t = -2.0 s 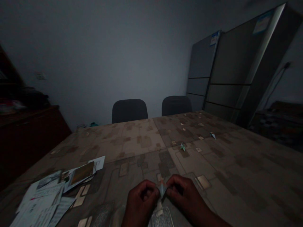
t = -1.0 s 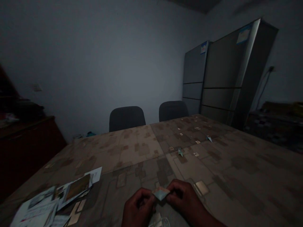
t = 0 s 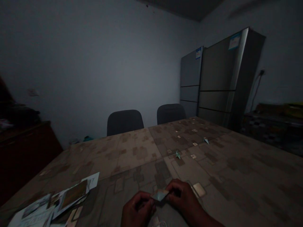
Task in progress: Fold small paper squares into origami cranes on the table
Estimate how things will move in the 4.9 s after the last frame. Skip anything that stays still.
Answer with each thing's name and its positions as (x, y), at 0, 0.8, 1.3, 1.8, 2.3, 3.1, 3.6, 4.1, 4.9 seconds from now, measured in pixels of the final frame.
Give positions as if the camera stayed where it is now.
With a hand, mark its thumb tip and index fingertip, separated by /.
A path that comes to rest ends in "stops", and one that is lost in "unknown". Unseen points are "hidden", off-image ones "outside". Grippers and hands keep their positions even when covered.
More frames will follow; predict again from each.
small folded origami paper: (160, 195) (159, 195) (159, 198) (159, 199) (159, 202) (159, 203) (160, 200) stops
left hand: (155, 197)/(151, 201) (155, 198)/(153, 201) (155, 199)/(154, 202) (158, 199)/(156, 204) (160, 203)/(158, 206) (161, 205)/(159, 207) (164, 206)/(160, 203) (160, 200)/(158, 200) (156, 197)/(158, 196)
right hand: (168, 197)/(166, 197) (167, 198)/(165, 199) (166, 199)/(163, 200) (164, 202)/(162, 202) (164, 203)/(162, 204) (163, 205)/(163, 204) (165, 203)/(165, 197) (164, 199)/(168, 190) (167, 199)/(166, 197)

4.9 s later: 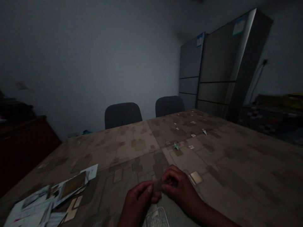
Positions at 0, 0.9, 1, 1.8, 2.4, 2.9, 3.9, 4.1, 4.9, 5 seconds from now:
left hand: (153, 186)/(156, 185) (151, 185)/(150, 188) (150, 184)/(149, 188) (153, 188)/(152, 191) (151, 188)/(150, 191) (152, 191)/(153, 193) (151, 187)/(150, 191) (152, 188)/(151, 192) (157, 192)/(156, 194) (157, 192)/(156, 194)
right hand: (164, 187)/(164, 186) (166, 186)/(165, 186) (165, 186)/(165, 186) (164, 188)/(162, 189) (163, 188)/(162, 190) (163, 191)/(160, 191) (162, 188)/(162, 190) (162, 189)/(161, 190) (161, 192)/(159, 193) (161, 193)/(159, 194)

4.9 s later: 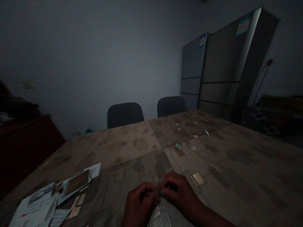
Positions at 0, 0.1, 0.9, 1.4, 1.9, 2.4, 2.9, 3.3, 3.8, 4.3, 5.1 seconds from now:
small folded origami paper: (158, 190) (158, 190) (159, 190) (159, 192) (159, 187) (158, 192) (159, 202) (155, 206) stops
left hand: (159, 192)/(158, 194) (159, 192)/(158, 194) (160, 192)/(160, 192) (159, 192)/(158, 193) (161, 192)/(156, 186) (159, 199)/(154, 188) (154, 198)/(151, 197) (148, 204)/(153, 207) (153, 217)/(154, 214) (152, 222)/(155, 214) (153, 217)/(153, 217)
right hand: (163, 193)/(161, 193) (163, 193)/(161, 194) (164, 190)/(163, 190) (165, 193)/(162, 187) (164, 192)/(165, 190) (164, 194)/(162, 188) (169, 192)/(163, 189) (164, 210)/(157, 205) (162, 217)/(158, 209) (174, 218)/(174, 218) unknown

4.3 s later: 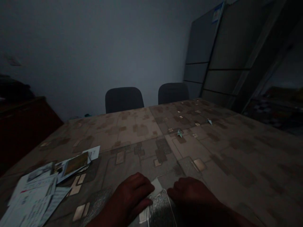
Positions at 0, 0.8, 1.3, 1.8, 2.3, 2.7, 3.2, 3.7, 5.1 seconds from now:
left hand: (152, 201)/(155, 194) (153, 197)/(153, 196) (153, 193)/(155, 196) (155, 192)/(155, 196) (154, 191)/(153, 195) (153, 189)/(152, 195) (154, 188)/(152, 195) (154, 189)/(152, 196) (150, 189)/(152, 194)

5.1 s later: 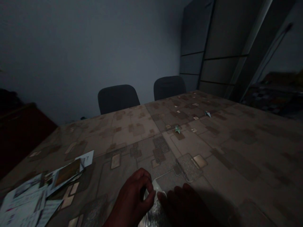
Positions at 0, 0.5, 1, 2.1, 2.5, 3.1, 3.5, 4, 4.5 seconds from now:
small folded origami paper: (156, 187) (155, 188) (155, 187) (154, 188) (153, 190) (155, 181) (157, 181) (160, 183) (158, 183)
left hand: (150, 192)/(151, 197) (153, 192)/(152, 200) (152, 195)/(151, 204) (142, 193)/(152, 192) (145, 189)/(151, 187) (153, 181)/(151, 190) (153, 183)/(152, 192) (157, 187)/(156, 192) (160, 188)/(156, 191)
right hand: (164, 205)/(161, 196) (168, 204)/(162, 196) (165, 201)/(163, 197) (167, 202)/(160, 194) (161, 187)/(165, 198) (164, 180)/(164, 189) (161, 191)/(160, 185) (160, 187)/(165, 188) (160, 188)/(162, 190)

